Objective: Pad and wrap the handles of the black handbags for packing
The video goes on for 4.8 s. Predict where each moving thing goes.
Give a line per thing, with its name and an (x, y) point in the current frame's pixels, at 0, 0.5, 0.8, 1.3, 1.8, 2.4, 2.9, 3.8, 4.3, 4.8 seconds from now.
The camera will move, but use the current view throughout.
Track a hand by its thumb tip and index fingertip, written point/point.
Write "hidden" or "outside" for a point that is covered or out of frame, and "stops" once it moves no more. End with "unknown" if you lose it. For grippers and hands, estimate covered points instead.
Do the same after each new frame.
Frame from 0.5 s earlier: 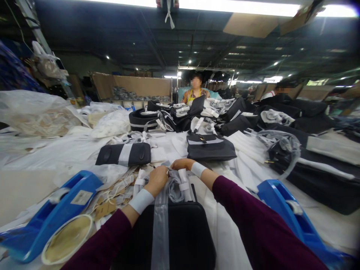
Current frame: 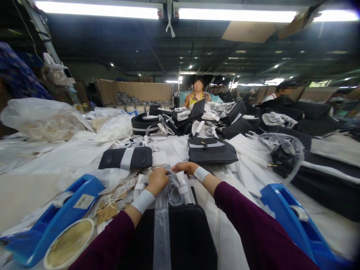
black handbag with plastic-wrapped straps: (166, 236) (166, 236) (166, 236) (166, 236) (166, 236) (166, 236) (169, 236) (157, 230) (152, 241) (151, 245)
brown hang tag with string: hidden hidden hidden (169, 164) (166, 166) (182, 155) hidden hidden hidden hidden
left hand: (166, 177)/(168, 176) (162, 172)/(164, 174) (166, 168)/(166, 172) (162, 165)/(157, 163) (164, 166)/(165, 159) (146, 165)/(146, 165) unknown
right hand: (174, 177)/(172, 177) (173, 173)/(172, 171) (170, 161)/(171, 162) (169, 163)/(172, 166) (168, 168)/(167, 167) (177, 165)/(178, 168) (191, 204)/(197, 210) (188, 206)/(190, 212) (192, 231)/(196, 210) (210, 254)/(205, 230)

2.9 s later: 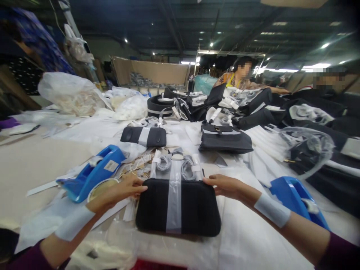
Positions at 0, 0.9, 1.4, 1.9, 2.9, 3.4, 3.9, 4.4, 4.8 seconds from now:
black handbag with plastic-wrapped straps: (177, 202) (174, 197) (185, 205) (190, 206) (196, 204) (203, 204) (199, 204) (204, 200) (199, 202)
right hand: (202, 179)/(205, 186) (199, 181)/(199, 186) (202, 198)/(205, 185) (215, 218)/(211, 201) (216, 213)/(210, 203) (218, 233)/(215, 215) (213, 238)/(208, 223) (214, 230)/(211, 213) (206, 230)/(207, 209)

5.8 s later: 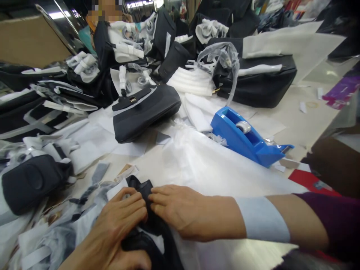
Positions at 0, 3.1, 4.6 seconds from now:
black handbag with plastic-wrapped straps: (129, 244) (110, 252) outside
white foam strip: hidden (179, 56) (174, 245)
left hand: outside/(143, 233) outside/(146, 233) outside/(156, 215)

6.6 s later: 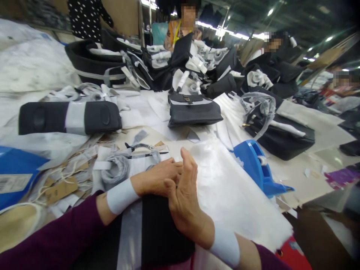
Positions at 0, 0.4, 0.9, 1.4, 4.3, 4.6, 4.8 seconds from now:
black handbag with plastic-wrapped straps: (138, 225) (129, 238) (134, 236) (138, 227) hidden (128, 242) (99, 257)
white foam strip: hidden hidden hidden hidden (233, 116) outside outside
right hand: (169, 182)/(184, 155) (154, 184)/(173, 157) (154, 183)/(171, 159) (159, 186)/(168, 162) unknown

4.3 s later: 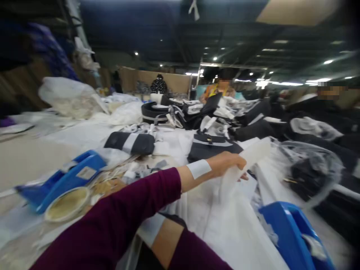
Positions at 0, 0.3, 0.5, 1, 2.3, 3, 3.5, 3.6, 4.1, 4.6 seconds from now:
black handbag with plastic-wrapped straps: hidden (115, 253) (82, 247) (46, 247) (58, 253) (107, 254) (132, 245) (134, 239) (136, 245) (127, 260)
white foam strip: (243, 163) (84, 160) (18, 253) (49, 269) (88, 235) hidden hidden hidden hidden hidden
left hand: (228, 159)/(219, 164) (78, 159)/(93, 160) (34, 223)/(58, 200) (71, 233)/(94, 205) (81, 243)/(88, 237) (87, 236)/(99, 226) (114, 210)/(116, 204) (116, 208)/(119, 200) (123, 209)/(123, 206) (116, 212)/(114, 207)

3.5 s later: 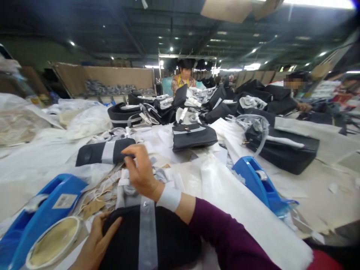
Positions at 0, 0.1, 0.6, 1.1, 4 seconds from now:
black handbag with plastic-wrapped straps: (149, 236) (149, 231) (154, 231) (151, 244) (109, 136)
left hand: (120, 218)/(118, 212) (122, 214)/(120, 208) (131, 210)/(128, 210) (125, 216)/(120, 215) (196, 130)/(190, 130)
right hand: (129, 161)/(126, 154) (170, 149)/(172, 142) (176, 191)/(182, 194) (174, 195)/(180, 195) unknown

